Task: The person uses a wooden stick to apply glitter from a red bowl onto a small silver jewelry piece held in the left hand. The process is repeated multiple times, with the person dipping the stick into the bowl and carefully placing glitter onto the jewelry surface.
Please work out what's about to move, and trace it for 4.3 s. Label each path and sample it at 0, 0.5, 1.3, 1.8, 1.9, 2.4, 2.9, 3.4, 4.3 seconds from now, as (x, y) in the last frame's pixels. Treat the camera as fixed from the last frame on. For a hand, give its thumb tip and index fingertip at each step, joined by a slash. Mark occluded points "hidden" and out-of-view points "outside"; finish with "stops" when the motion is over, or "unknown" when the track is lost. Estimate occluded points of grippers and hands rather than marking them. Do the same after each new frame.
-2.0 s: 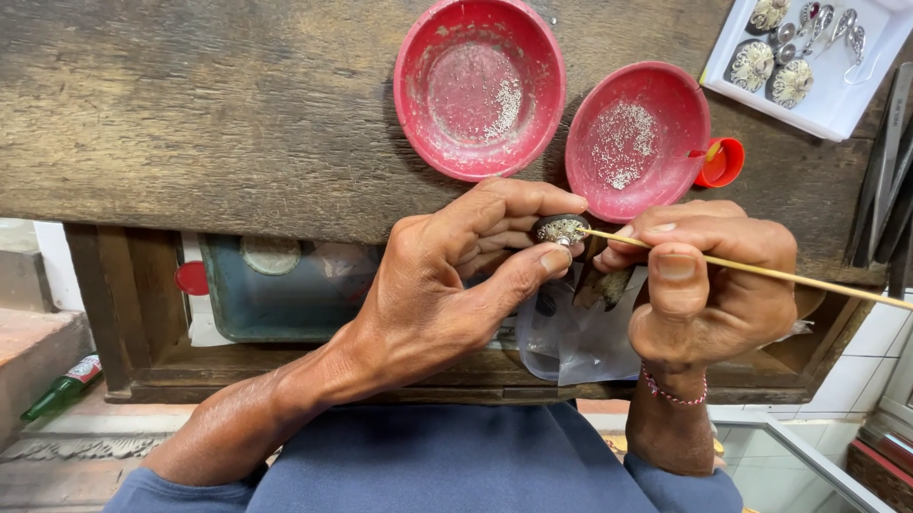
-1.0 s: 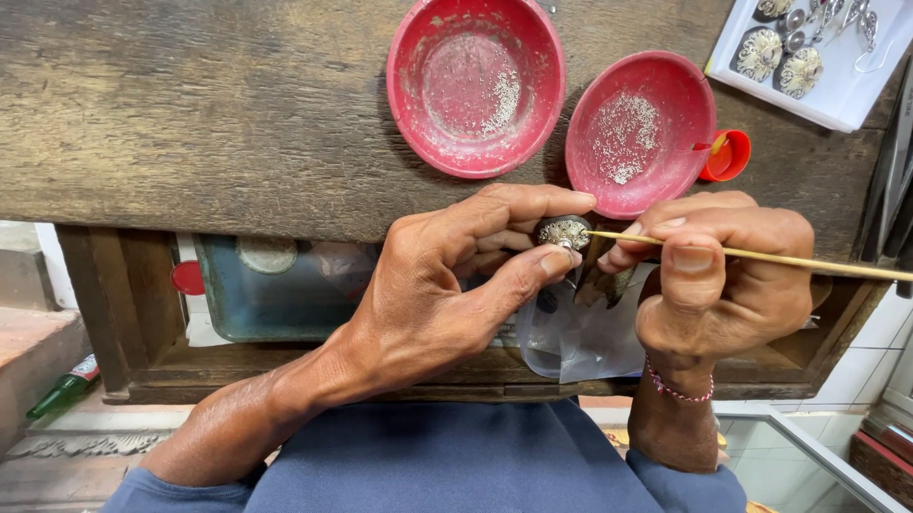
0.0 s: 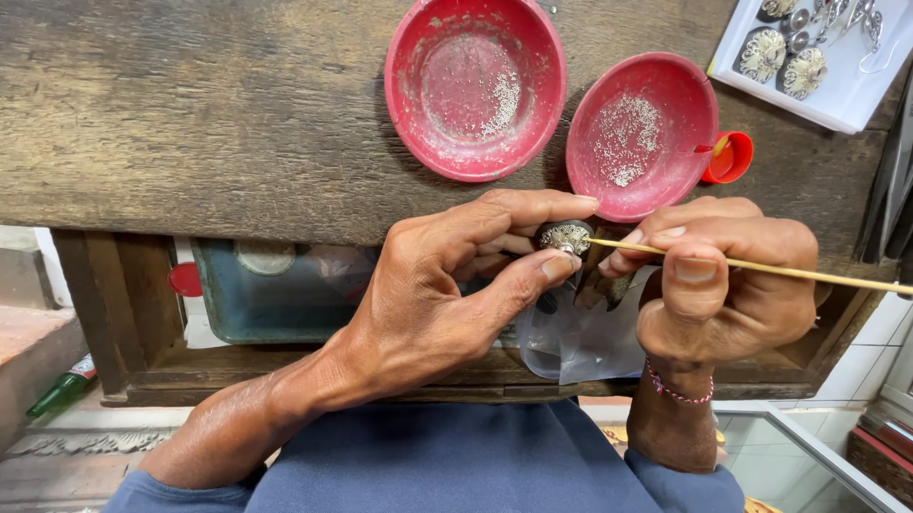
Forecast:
thin wooden stick: (750, 265) (810, 237) (773, 224) (771, 220) (770, 221) (763, 219) (759, 227) (757, 232) (773, 237)
left hand: (570, 265)/(591, 204) (569, 260)/(587, 204) (569, 253)/(580, 195) (569, 249)/(580, 195) (564, 250)/(579, 197) stops
right hand: (696, 243)/(661, 243) (769, 207)/(749, 197) (725, 187)/(706, 196) (726, 184)/(707, 197) (722, 185)/(703, 194) (718, 186)/(704, 197) (702, 191)/(691, 195) (695, 194)/(688, 195) (702, 203)/(689, 197)

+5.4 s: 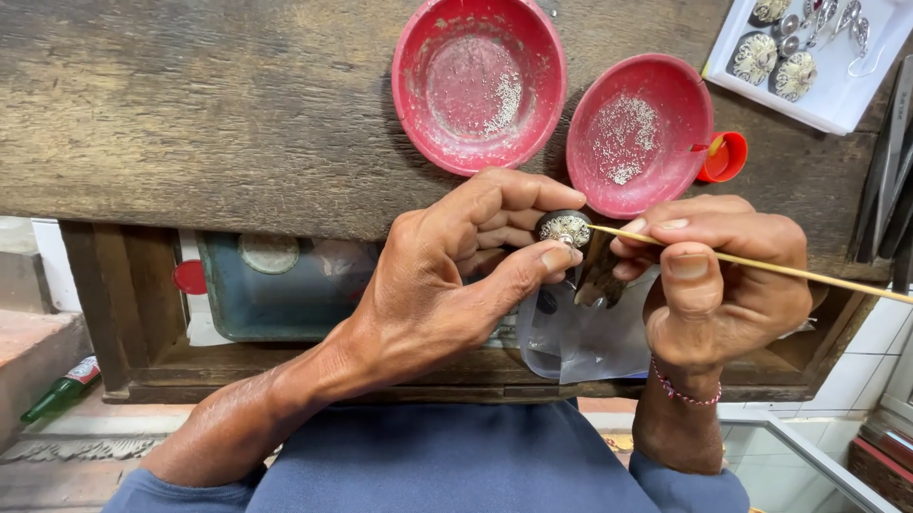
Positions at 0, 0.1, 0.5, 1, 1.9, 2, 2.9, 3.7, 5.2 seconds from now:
thin wooden stick: (750, 262) (749, 260) (748, 254) (744, 250) (740, 246) (740, 247) (736, 250) (819, 244) (838, 257)
right hand: (690, 239)/(679, 231) (694, 241)/(682, 228) (704, 240)/(681, 228) (701, 232)/(672, 227) (700, 234)/(670, 224) (701, 232)/(677, 224) (695, 239)/(666, 225) (791, 216)/(771, 204) (799, 216)/(774, 207)

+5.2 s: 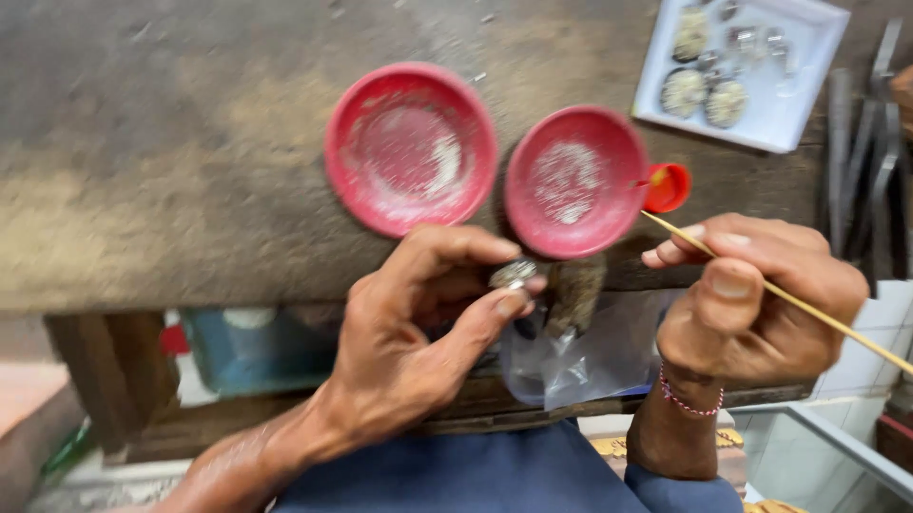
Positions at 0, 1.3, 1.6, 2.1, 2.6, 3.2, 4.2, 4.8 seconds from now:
thin wooden stick: (778, 291) (680, 386) (680, 384) (678, 372) (677, 368) (679, 371) (723, 269) (719, 268)
right hand: (734, 256)/(718, 240) (587, 322)/(595, 304) (586, 319)/(592, 301) (593, 318)/(597, 299) (591, 320)/(585, 303) (591, 317)/(587, 296) (664, 223)/(657, 226) (657, 227)/(651, 223)

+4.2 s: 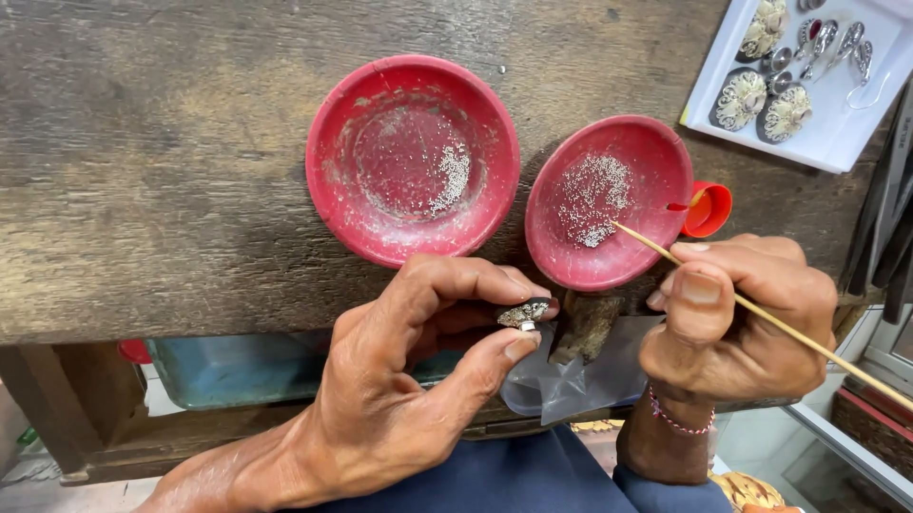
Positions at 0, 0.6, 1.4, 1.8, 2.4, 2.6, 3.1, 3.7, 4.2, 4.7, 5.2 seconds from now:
oval silver jewelry piece: (525, 312) (524, 311) (524, 313) (524, 313) (524, 316) (523, 323) (520, 329) stops
thin wooden stick: (762, 313) (758, 312) (758, 311) (759, 311) (763, 311) (728, 344) (722, 359) (717, 357) (714, 352) (712, 351) (710, 343)
left hand: (524, 346)/(513, 289) (526, 346)/(515, 289) (525, 345)/(518, 289) (527, 345)/(520, 289) (526, 346)/(519, 290) (526, 354)/(522, 305) (521, 359)/(520, 312) stops
right hand: (699, 256)/(685, 251) (690, 260)/(678, 246) (692, 256)/(676, 245) (693, 254)/(674, 242) (711, 266)/(684, 254) (706, 341)/(684, 303) (664, 339)/(642, 310) (651, 337)/(629, 307) (658, 335)/(633, 308) (655, 329)/(629, 306) (657, 325)/(634, 302)

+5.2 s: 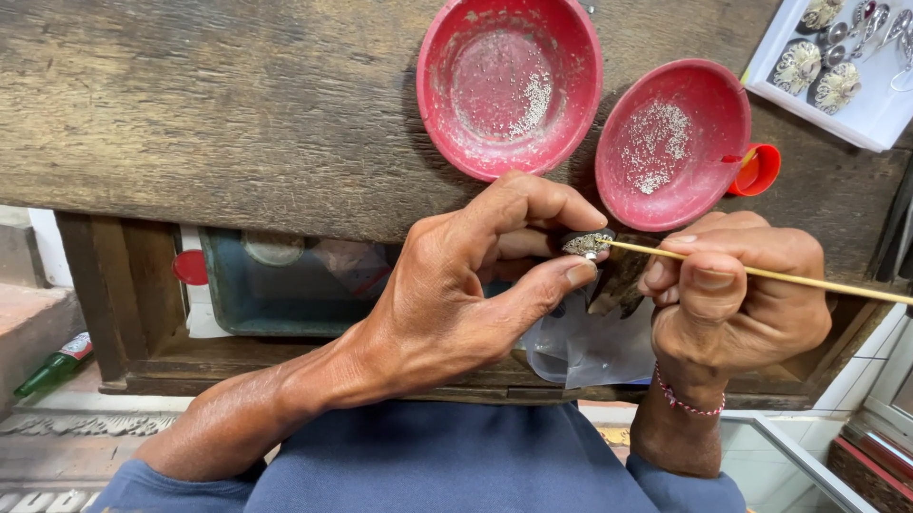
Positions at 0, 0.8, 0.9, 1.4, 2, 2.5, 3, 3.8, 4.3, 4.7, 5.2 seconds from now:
thin wooden stick: (759, 272) (760, 273) (760, 273) (759, 273) (759, 272) (757, 273) (791, 269) outside (912, 257) (907, 270) (777, 329)
right hand: (712, 249)/(683, 243) (721, 256)/(686, 243) (725, 255)/(690, 247) (718, 257)/(684, 244) (714, 255)/(689, 246) (715, 253)/(685, 247) (794, 248)/(763, 244) (852, 192)/(825, 195) (854, 186)/(825, 190) (885, 222)/(848, 220) (716, 286)/(703, 266)

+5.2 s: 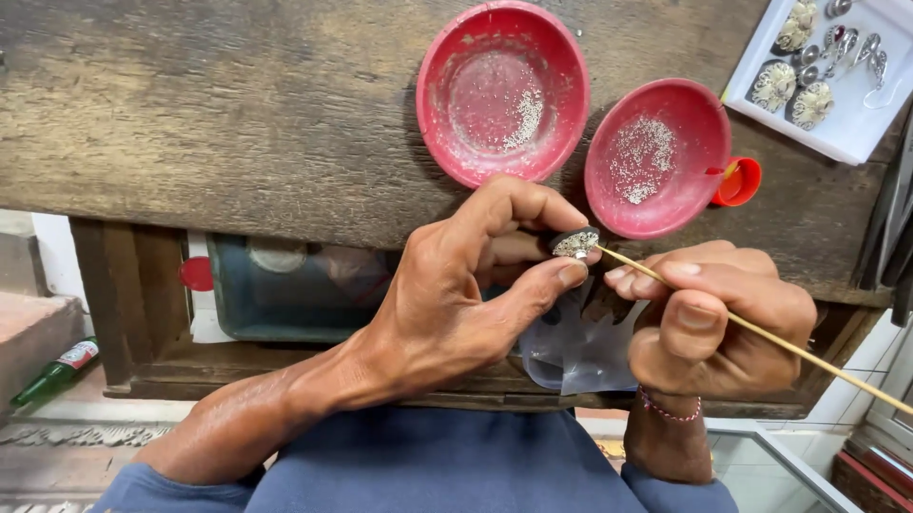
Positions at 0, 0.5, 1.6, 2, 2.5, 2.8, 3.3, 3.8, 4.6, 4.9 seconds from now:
thin wooden stick: (756, 329) (750, 329) (745, 339) (759, 343) (804, 274) (791, 264) stops
right hand: (698, 289)/(687, 271) (684, 281)/(669, 265) (673, 289)/(657, 273) (692, 296)/(673, 278) (756, 222)/(728, 224) (745, 218)/(720, 220) (733, 216)/(722, 216) (738, 213)/(720, 216) (726, 217)/(713, 213) (727, 217)/(712, 213)

